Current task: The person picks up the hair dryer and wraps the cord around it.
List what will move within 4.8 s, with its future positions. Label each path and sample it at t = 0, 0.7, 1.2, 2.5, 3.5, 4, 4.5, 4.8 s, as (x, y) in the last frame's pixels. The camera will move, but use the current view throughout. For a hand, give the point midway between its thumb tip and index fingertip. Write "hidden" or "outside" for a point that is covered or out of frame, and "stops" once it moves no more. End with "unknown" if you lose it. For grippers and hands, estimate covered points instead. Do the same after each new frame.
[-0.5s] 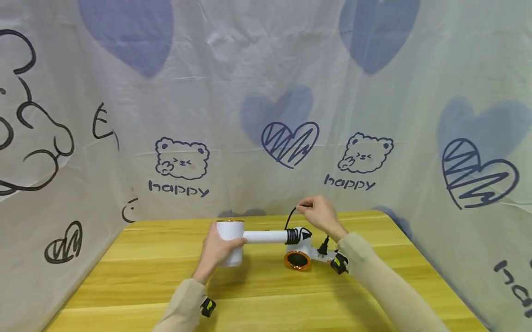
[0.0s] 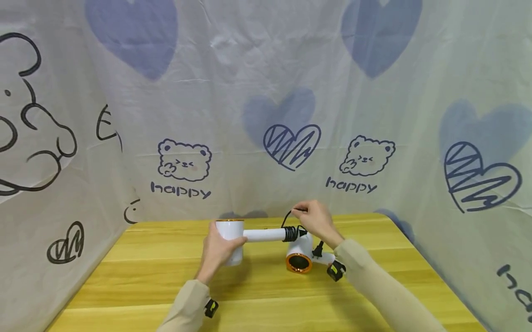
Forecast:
white hair dryer with black cord: (256, 235) (244, 222) (242, 215) (247, 212) (258, 239) (261, 243) (252, 233) (247, 228)
left hand: (234, 227) (222, 221) (223, 221) (231, 220) (238, 231) (240, 231) (230, 226) (224, 224)
right hand: (288, 208) (281, 209) (282, 214) (291, 229) (302, 207) (295, 202) (287, 207) (284, 214)

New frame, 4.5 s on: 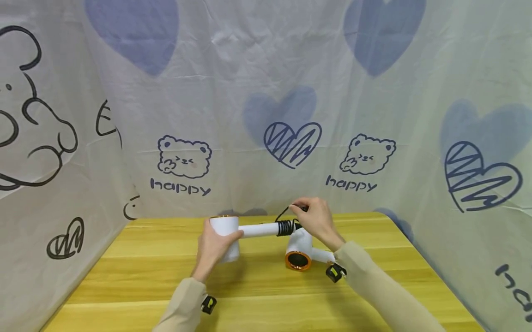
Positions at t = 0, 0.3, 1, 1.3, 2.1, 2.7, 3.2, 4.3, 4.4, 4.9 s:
white hair dryer with black cord: (252, 231) (247, 225) (240, 219) (241, 219) (254, 234) (252, 253) (244, 254) (225, 255) (224, 258) (219, 265)
left hand: (230, 223) (224, 221) (219, 219) (224, 219) (235, 226) (233, 236) (224, 238) (206, 242) (204, 246) (202, 250)
right hand: (287, 205) (283, 212) (278, 228) (284, 235) (297, 233) (281, 240) (267, 239) (244, 245) (243, 248) (238, 255)

